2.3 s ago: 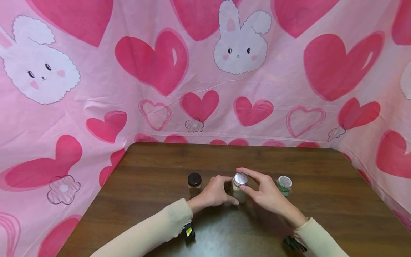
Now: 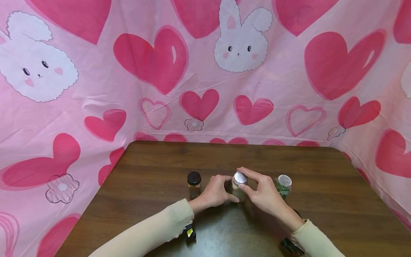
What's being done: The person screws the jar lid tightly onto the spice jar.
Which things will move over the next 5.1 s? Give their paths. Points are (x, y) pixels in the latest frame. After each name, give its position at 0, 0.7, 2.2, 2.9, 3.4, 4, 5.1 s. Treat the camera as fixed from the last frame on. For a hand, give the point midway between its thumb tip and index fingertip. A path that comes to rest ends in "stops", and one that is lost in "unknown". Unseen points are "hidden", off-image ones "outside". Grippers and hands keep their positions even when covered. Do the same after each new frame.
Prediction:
left hand: (240, 194) (240, 194) (239, 193) (237, 188) (234, 191) (232, 195) (242, 210)
right hand: (239, 179) (241, 179) (249, 182) (253, 185) (257, 185) (259, 188) (261, 196)

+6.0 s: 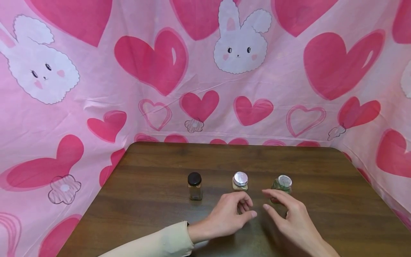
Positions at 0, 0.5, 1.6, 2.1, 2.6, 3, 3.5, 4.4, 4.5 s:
left hand: (255, 213) (261, 214) (268, 213) (271, 213) (273, 211) (274, 210) (276, 207) (276, 201) (275, 200)
right hand: (265, 201) (267, 202) (273, 204) (275, 205) (280, 206) (281, 208) (284, 212) (285, 219) (285, 219)

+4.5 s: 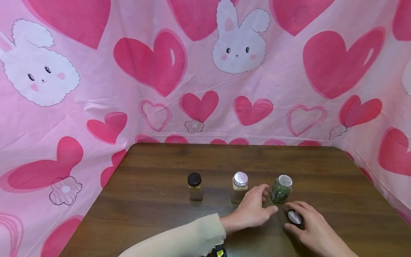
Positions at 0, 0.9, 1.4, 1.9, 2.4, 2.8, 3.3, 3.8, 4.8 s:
left hand: (276, 200) (279, 196) stops
right hand: (286, 220) (289, 218) (291, 218) (294, 219) (293, 220) stops

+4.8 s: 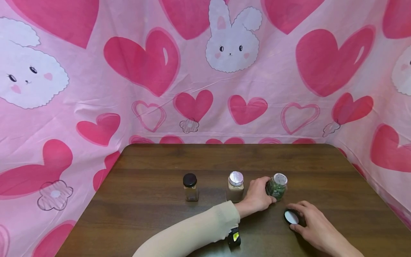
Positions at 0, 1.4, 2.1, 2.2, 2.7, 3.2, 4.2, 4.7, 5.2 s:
black jar lid with white liner: (292, 217) (293, 211) (295, 206) (295, 205) (295, 201) (295, 198) (296, 190) stops
right hand: (289, 220) (291, 214) (294, 208) (293, 207) (292, 203) (293, 201) (293, 193) (293, 191) (292, 190)

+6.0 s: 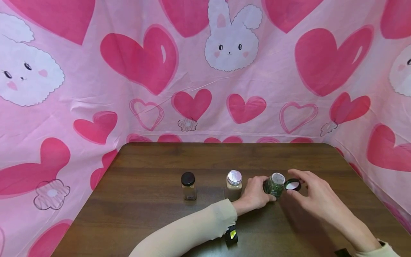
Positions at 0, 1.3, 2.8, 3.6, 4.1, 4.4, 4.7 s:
black jar lid with white liner: (293, 185) (281, 178) stops
right hand: (289, 184) (279, 178) (276, 179) (276, 180) (275, 181) (274, 179) (278, 177)

